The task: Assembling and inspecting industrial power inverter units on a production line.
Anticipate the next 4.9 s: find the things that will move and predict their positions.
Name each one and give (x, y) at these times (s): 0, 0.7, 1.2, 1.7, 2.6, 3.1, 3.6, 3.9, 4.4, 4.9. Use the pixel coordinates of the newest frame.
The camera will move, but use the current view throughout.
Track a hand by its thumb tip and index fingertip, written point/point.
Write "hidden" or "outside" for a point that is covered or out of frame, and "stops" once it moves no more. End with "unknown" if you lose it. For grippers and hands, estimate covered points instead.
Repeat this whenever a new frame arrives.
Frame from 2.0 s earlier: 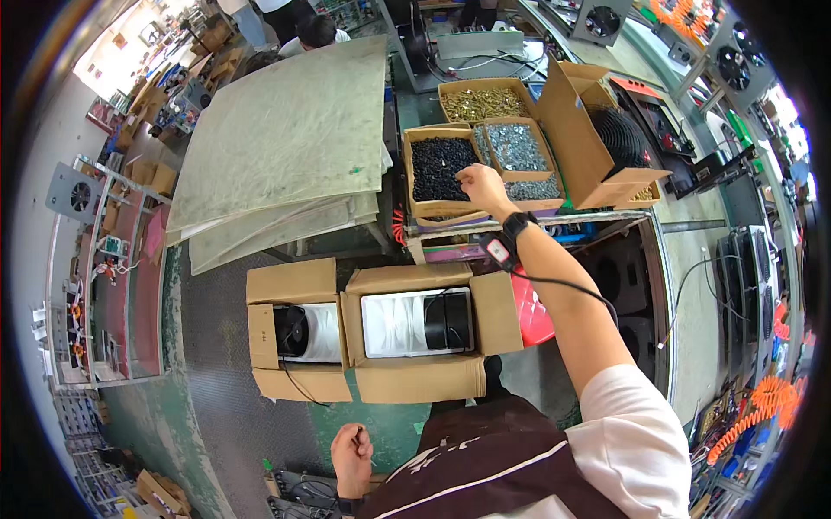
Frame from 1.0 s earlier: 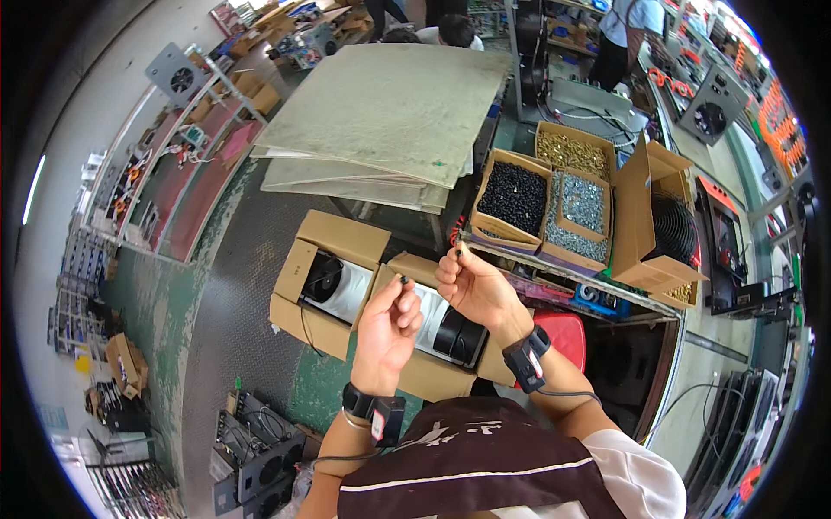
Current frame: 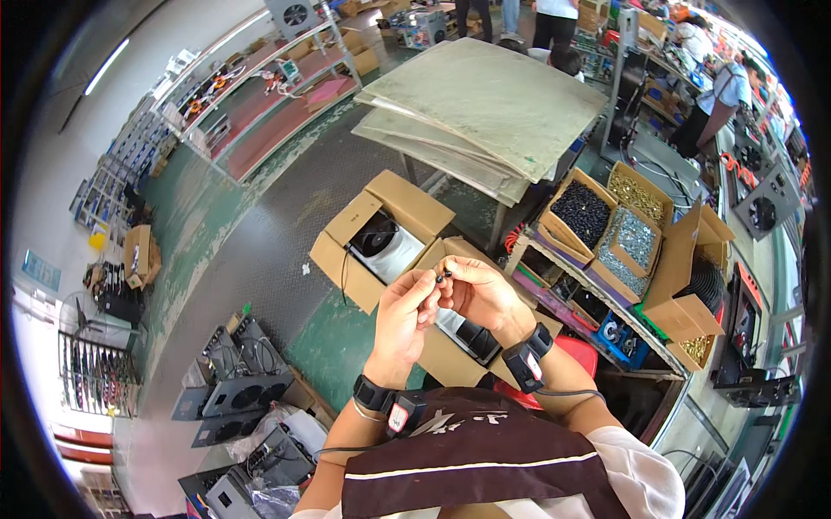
small black screw: (447, 274) (297, 281) (285, 277) (335, 266) (534, 344) hidden hidden hidden hidden hidden
small dark screw: (439, 278) (287, 285) (279, 279) (323, 268) (443, 332) (470, 335) (592, 359) (615, 363) (591, 364) hidden
left hand: (428, 272)/(439, 284) (281, 283)/(291, 285) (271, 278)/(281, 278) (315, 265)/(327, 266) (437, 326)/(443, 332) (470, 327)/(469, 337) (590, 353)/(591, 356) (615, 356)/(614, 362) (590, 357)/(590, 364) (582, 360)/(582, 365)
right hand: (453, 261)/(445, 271) (301, 270)/(297, 275) (288, 265)/(287, 272) (344, 258)/(338, 262) (540, 345)/(532, 345) (554, 350)/(550, 358) (632, 364)/(627, 363) (645, 356)/(642, 359) (647, 344)/(646, 347) (644, 343)/(646, 343)

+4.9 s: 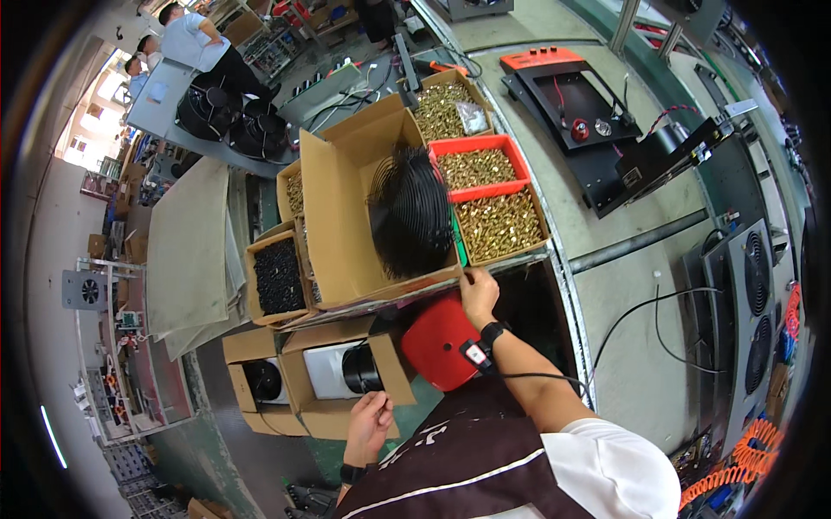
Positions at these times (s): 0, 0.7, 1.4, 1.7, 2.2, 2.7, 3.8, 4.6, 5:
left hand: (379, 395)/(385, 397) (396, 390)/(395, 395) (380, 411)/(381, 415) (362, 423)/(366, 428) (353, 426)/(360, 429) (387, 384)/(395, 386) (638, 408)/(631, 410) (702, 384)/(699, 383) (731, 390)/(727, 392)
right hand: (464, 275)/(466, 271) (464, 275)/(468, 272) (477, 264)/(481, 262) (481, 260)/(485, 258) (481, 278)/(481, 279) (410, 392)/(412, 387) (643, 432)/(644, 429) (706, 399)/(706, 403) (732, 416)/(733, 416)

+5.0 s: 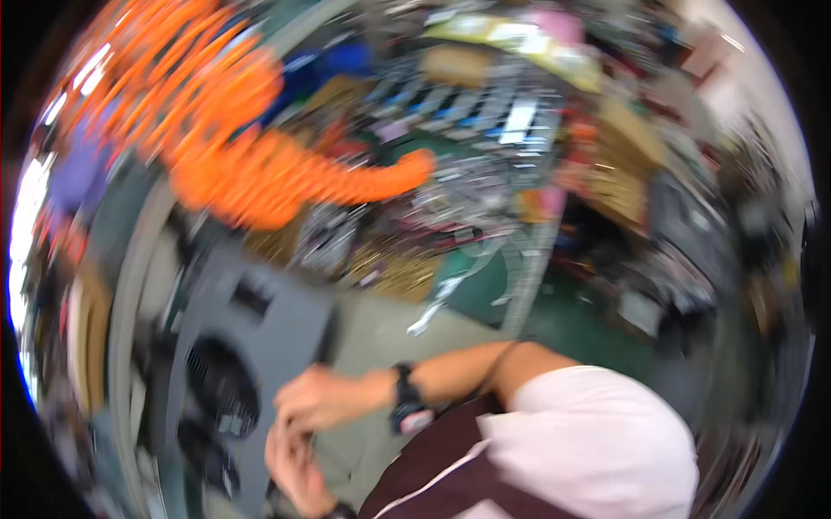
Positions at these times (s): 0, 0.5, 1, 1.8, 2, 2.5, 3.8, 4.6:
small dark screw: hidden (294, 411) (240, 394) (194, 288) (187, 267) hidden hidden (101, 184)
left hand: (286, 426)/(291, 420) (284, 416)/(300, 408) (234, 401)/(242, 395) (169, 275)/(172, 273) (183, 268)/(186, 266) (134, 254)/(143, 254) (98, 197)/(101, 195) (97, 187)/(101, 182)
right hand: (300, 430)/(296, 422) (311, 400)/(299, 396) (241, 389)/(236, 387) (182, 223)/(180, 233) (186, 223)/(185, 240) (152, 228)/(157, 235) (97, 164)/(96, 168) (109, 161)/(109, 154)

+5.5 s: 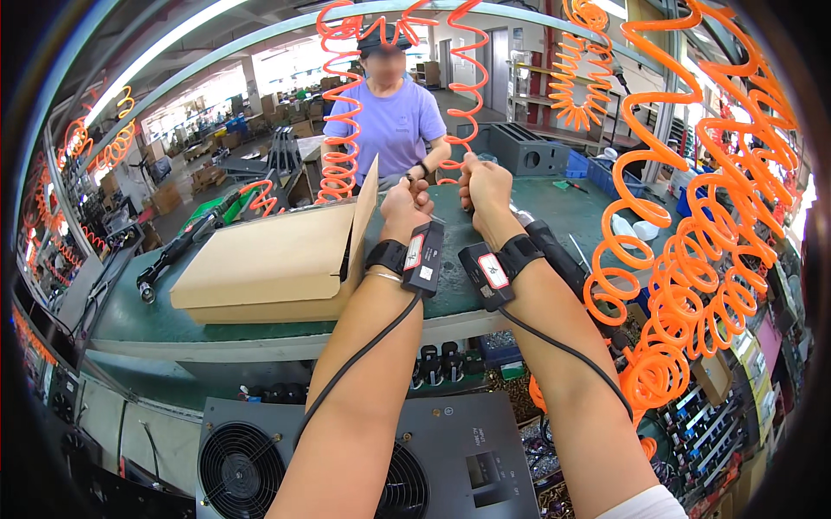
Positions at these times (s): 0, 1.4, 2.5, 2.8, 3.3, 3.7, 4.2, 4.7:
left hand: (402, 175)/(411, 178) (415, 190)/(415, 194) (407, 161)/(405, 177) (383, 159)/(379, 165) (388, 192)/(390, 201) (395, 184)/(399, 184) stops
right hand: (464, 157)/(462, 170) (458, 156)/(459, 168) (438, 154)/(448, 162) (425, 144)/(428, 151) (449, 164)/(441, 162) (483, 155)/(453, 164) (513, 147)/(462, 168) (516, 148)/(461, 163)

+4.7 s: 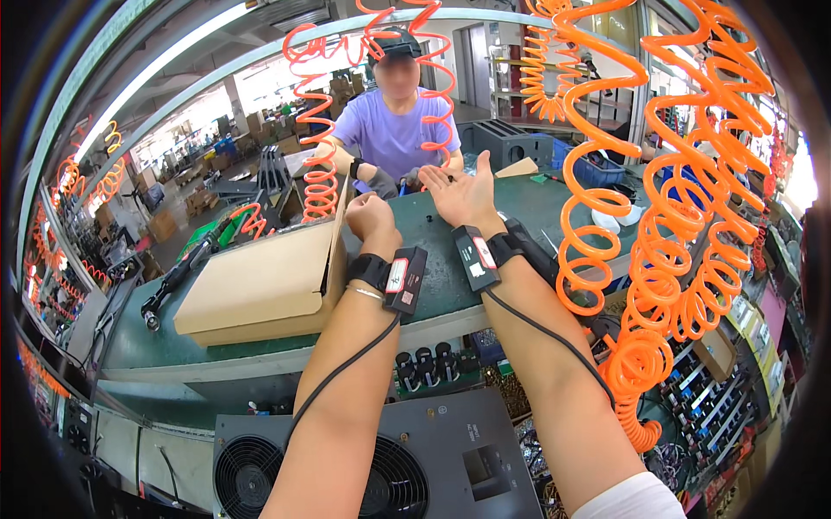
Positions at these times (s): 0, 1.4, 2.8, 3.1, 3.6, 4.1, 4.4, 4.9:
left hand: (372, 200)/(377, 194) (393, 192)/(392, 196) unknown
right hand: (489, 150)/(438, 169) (452, 150)/(404, 180) outside unknown

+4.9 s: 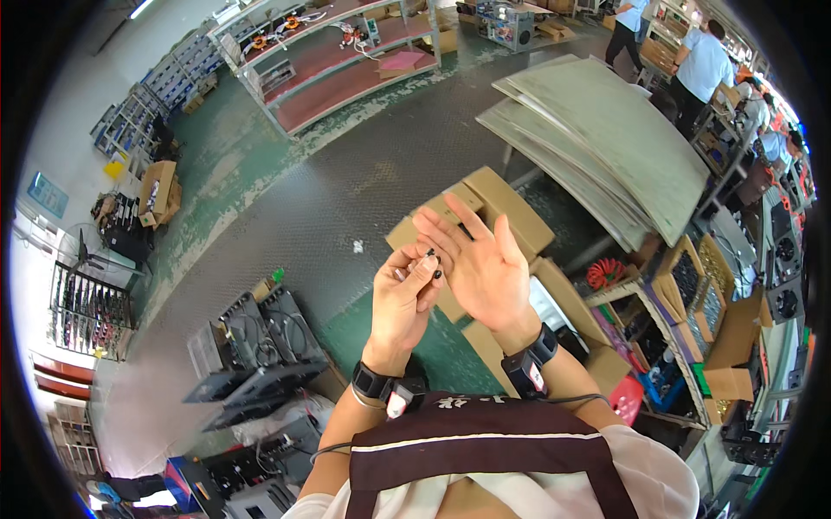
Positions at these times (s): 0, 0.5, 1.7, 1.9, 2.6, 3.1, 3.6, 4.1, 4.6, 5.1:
bunch of small black screws: (434, 263) (289, 164) (325, 38) (347, 24) outside outside outside outside outside outside
thin white stick: (400, 274) (291, 197) (313, 53) (336, 38) outside outside outside outside outside hidden
left hand: (429, 258)/(430, 253) (285, 159)/(293, 157) (323, 39)/(325, 39) (344, 26)/(348, 26) outside outside outside outside outside outside
right hand: (507, 214)/(448, 199) (303, 138)/(291, 133) (331, 38)/(330, 30) (352, 25)/(356, 6) outside outside outside outside outside outside

